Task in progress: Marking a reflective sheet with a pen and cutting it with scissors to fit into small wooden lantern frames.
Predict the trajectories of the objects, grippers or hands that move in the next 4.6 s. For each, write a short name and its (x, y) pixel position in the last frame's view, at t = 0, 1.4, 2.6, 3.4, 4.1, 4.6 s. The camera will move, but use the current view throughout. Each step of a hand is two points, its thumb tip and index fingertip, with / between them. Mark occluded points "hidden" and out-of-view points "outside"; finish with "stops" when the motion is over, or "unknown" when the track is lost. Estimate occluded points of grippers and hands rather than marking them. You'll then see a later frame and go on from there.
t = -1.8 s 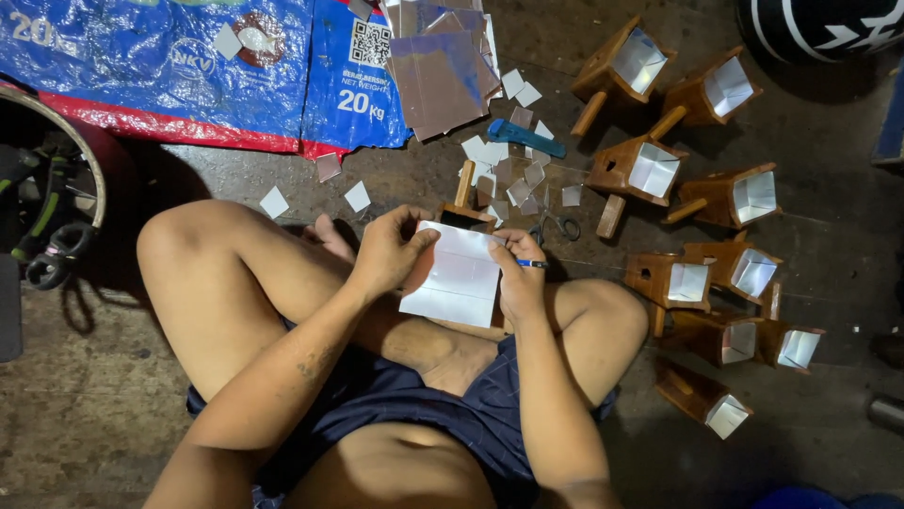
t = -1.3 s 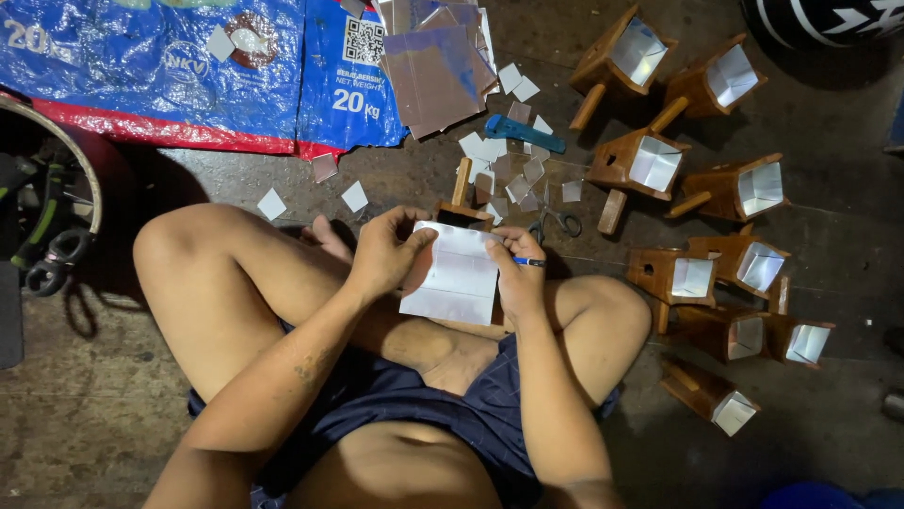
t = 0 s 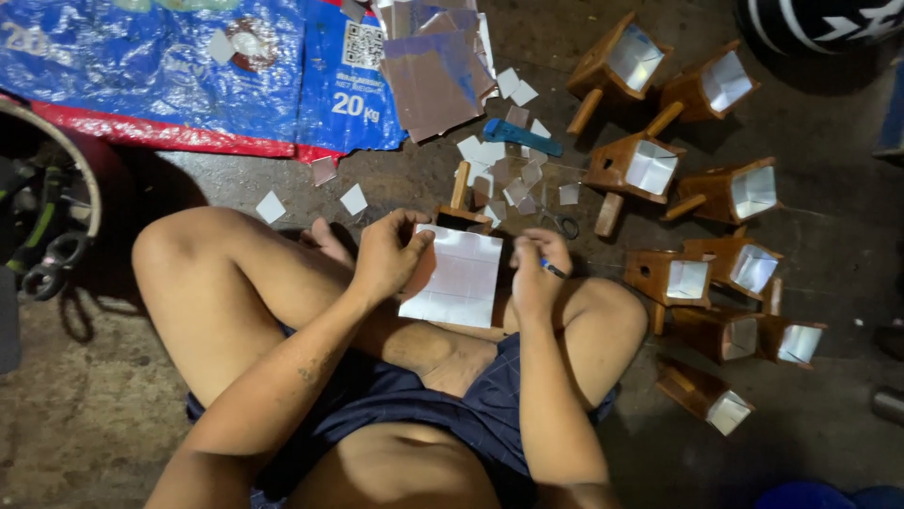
square reflective metal sheet: (452, 276) (443, 280) (449, 272) (449, 272) (450, 273) (453, 251)
blue pen: (551, 267) (463, 242) (509, 252) (511, 252) (539, 253) (527, 280)
left hand: (428, 236)/(425, 223) (427, 235)/(424, 222) (426, 233)/(422, 219) (426, 232)/(423, 221) (427, 232)/(425, 220) (419, 208)/(414, 192)
right hand: (521, 242)/(526, 231) (441, 236)/(450, 238) (489, 242)/(496, 244) (486, 243)/(495, 245) (515, 236)/(526, 236) (485, 295)/(504, 239)

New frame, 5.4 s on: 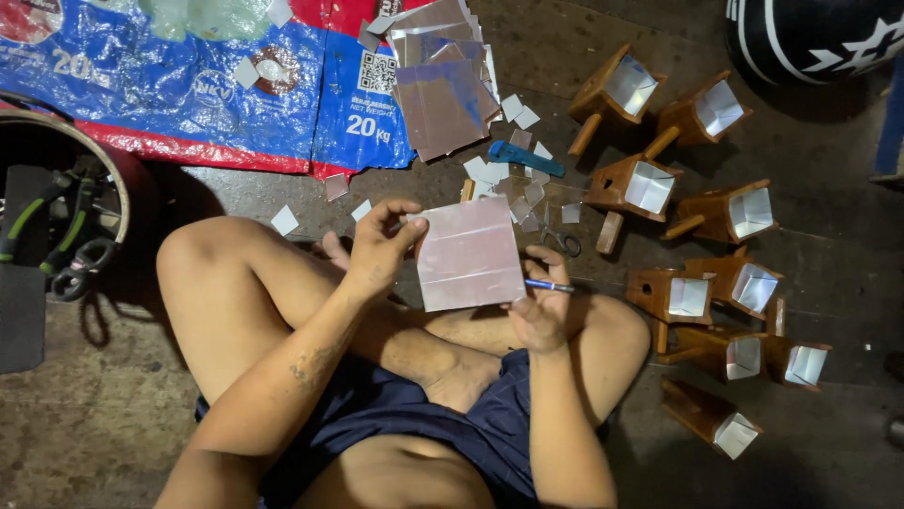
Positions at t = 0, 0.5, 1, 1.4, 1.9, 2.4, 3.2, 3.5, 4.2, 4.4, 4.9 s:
square reflective metal sheet: (470, 254) (506, 264) (488, 273) (459, 275) stops
blue pen: (548, 286) (584, 286) (565, 273) (530, 263) stops
left hand: (422, 223)/(417, 211) (446, 233)/(448, 222) (434, 241)/(419, 238) (433, 239)/(427, 218) (430, 239)/(429, 215) (434, 242)/(431, 223) stops
right hand: (509, 301)/(531, 248) (549, 254)/(553, 253) (523, 249)/(527, 248) (487, 253)/(495, 249) (482, 250)/(491, 238) (485, 246)/(491, 234) stops

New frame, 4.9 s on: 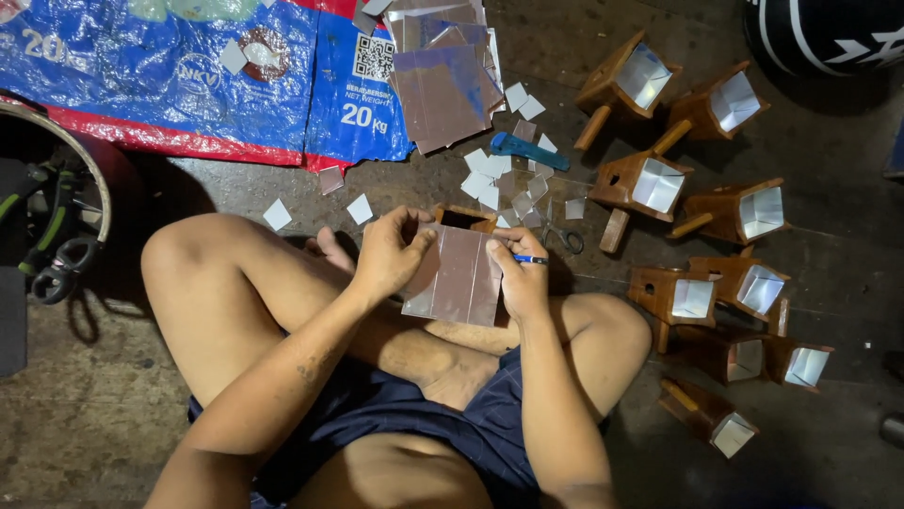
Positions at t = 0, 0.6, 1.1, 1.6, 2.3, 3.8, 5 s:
blue pen: (528, 259) (528, 257) (468, 251) (470, 241) (469, 241) (514, 255) (515, 251)
right hand: (491, 243)/(494, 232) (491, 242)/(495, 233) (446, 245)/(454, 242) (446, 233)/(459, 235) (444, 235)/(455, 239) (491, 246)/(501, 250) (491, 244)/(501, 247)

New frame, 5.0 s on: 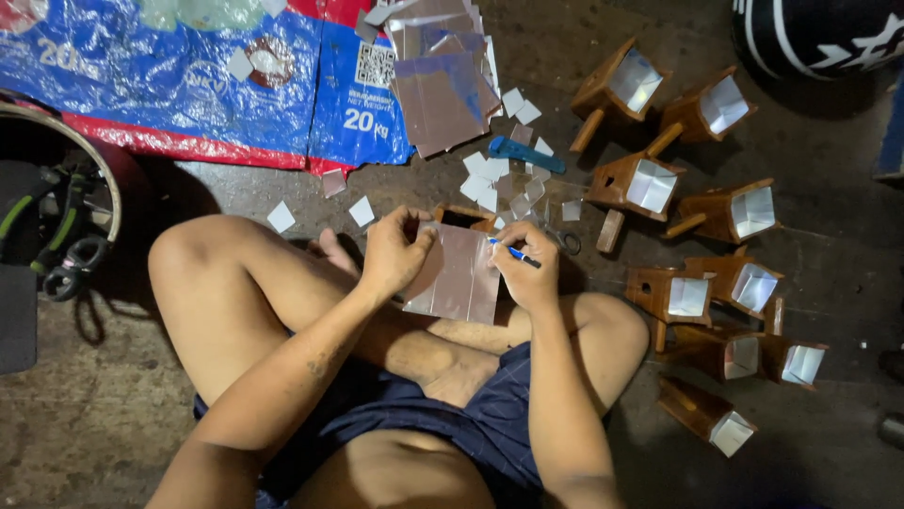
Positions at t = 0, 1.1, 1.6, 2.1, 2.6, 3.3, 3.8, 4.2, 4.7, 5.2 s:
square reflective metal sheet: (452, 273) (462, 265) (463, 214) (472, 192) (572, 124) (566, 192) (585, 242) (608, 261) (606, 263) (609, 279)
black-handled scissors: (558, 235) (553, 237) (562, 227) (559, 213) (582, 268) (561, 392) (575, 383) (556, 379) (562, 397) (550, 417)
left hand: (431, 235)/(428, 223) (430, 231)/(424, 216) (411, 237)/(400, 197) (448, 255)/(428, 175) (507, 228)/(487, 112) (509, 304)/(481, 168) (508, 348)/(516, 259) (529, 348)/(530, 259) (534, 356)/(541, 263) (535, 373)/(544, 279)
right hand: (491, 247)/(501, 250) (538, 262)/(542, 241) (544, 264)/(556, 241) (549, 238)/(574, 217) (611, 284)/(591, 303) (568, 471)/(600, 376) (545, 445)/(579, 345) (536, 452)/(545, 357) (543, 475)/(524, 343) outside/(495, 368)

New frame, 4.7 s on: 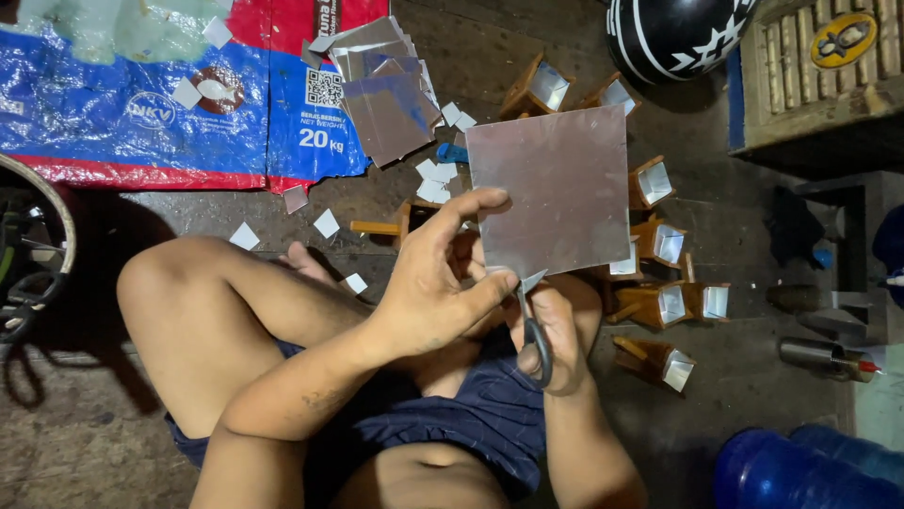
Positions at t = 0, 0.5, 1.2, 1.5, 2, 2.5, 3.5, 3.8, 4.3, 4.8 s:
square reflective metal sheet: (549, 192) (555, 195) (559, 192) (556, 188) (549, 185) (549, 186) (557, 205) (524, 178) (510, 166) (503, 165)
black-handled scissors: (530, 325) (524, 332) (533, 330) (532, 325) (529, 316) (525, 315) (512, 336) (512, 317) stops
left hand: (505, 282)/(500, 202) (511, 287)/(507, 205) (504, 292)/(506, 205) (508, 279)/(502, 198) (505, 278)/(499, 202) (508, 281)/(498, 204) (486, 252)/(489, 212) (496, 243)/(492, 216) (498, 247)/(477, 216) (500, 249)/(476, 220)
right hand: (531, 368)/(494, 276) (517, 385)/(477, 292) (522, 385)/(504, 328) (510, 382)/(498, 322) (495, 369)/(490, 293) (479, 361)/(492, 301) (497, 390)/(470, 312) (471, 362)/(495, 334) (471, 343)/(500, 324) (492, 346)/(485, 274)

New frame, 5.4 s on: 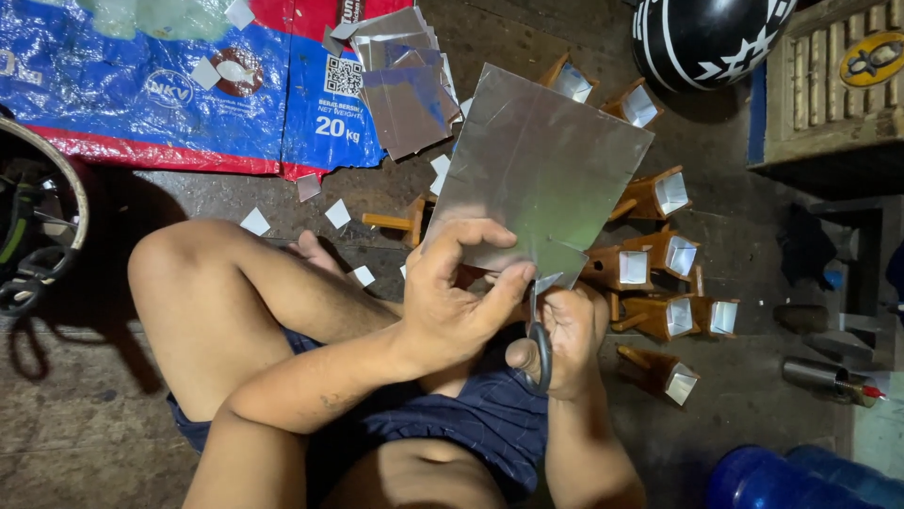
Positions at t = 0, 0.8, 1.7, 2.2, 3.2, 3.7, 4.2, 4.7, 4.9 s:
square reflective metal sheet: (540, 174) (543, 171) (537, 169) (532, 169) (575, 215) (595, 197) (591, 213) (563, 164) (557, 164)
black-handled scissors: (537, 328) (538, 315) (532, 306) (529, 304) (646, 324) (612, 321) (592, 357) (598, 314) (551, 308)
left hand: (527, 260)/(508, 237) (528, 263)/(505, 240) (520, 257)/(494, 228) (520, 258)/(491, 233) (523, 252)/(509, 208) (516, 239)/(486, 152) (516, 238)/(501, 195) (497, 200)/(477, 157) (479, 197)/(466, 172)
right hand: (517, 360)/(500, 280) (497, 358)/(503, 297) (469, 351)/(481, 291) (482, 345)/(492, 299) (576, 283)/(644, 299) (564, 285)/(637, 257) (577, 285)/(616, 338) (558, 309)/(587, 298) (525, 299)/(539, 284)

